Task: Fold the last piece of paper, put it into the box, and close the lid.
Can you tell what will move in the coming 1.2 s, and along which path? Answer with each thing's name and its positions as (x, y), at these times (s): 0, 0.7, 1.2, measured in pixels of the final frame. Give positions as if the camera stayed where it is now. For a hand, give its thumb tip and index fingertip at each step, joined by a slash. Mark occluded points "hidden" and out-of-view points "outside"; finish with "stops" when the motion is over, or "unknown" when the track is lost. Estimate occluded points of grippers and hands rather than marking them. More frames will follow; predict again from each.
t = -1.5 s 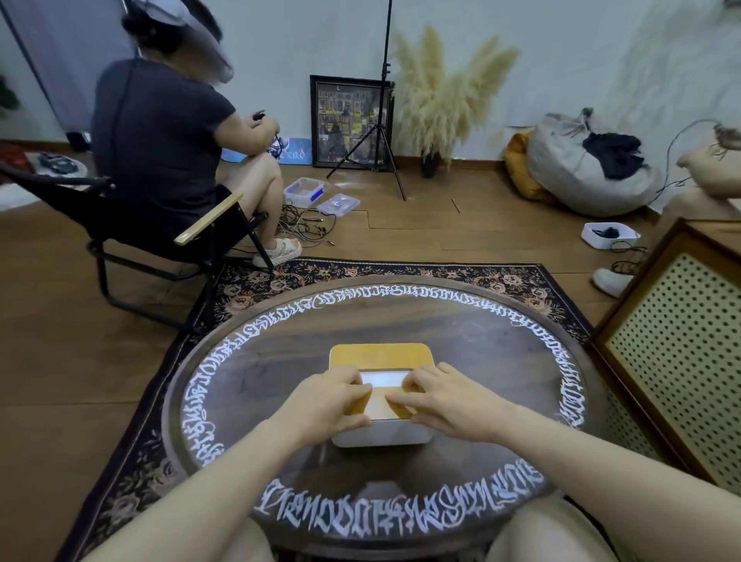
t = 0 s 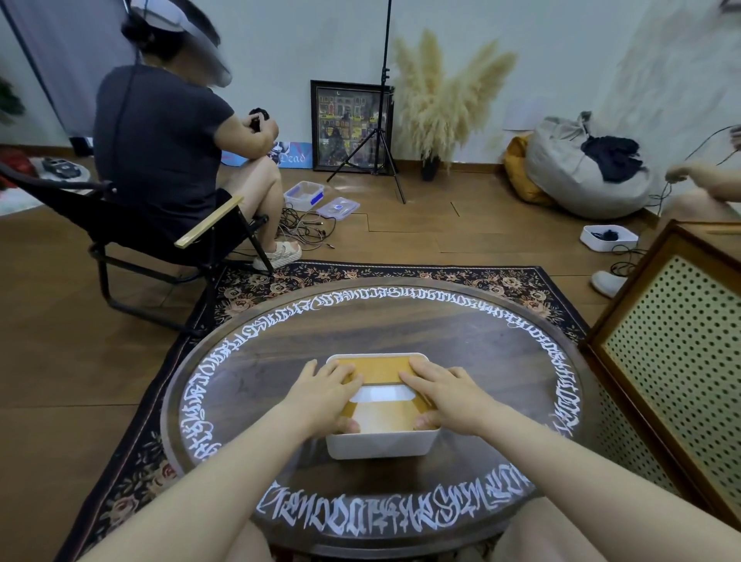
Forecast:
left hand: (360, 420)/(365, 367) (354, 436)/(374, 402) (354, 422)/(374, 394)
right hand: (411, 416)/(397, 364) (412, 438)/(402, 385) (420, 422)/(404, 378)

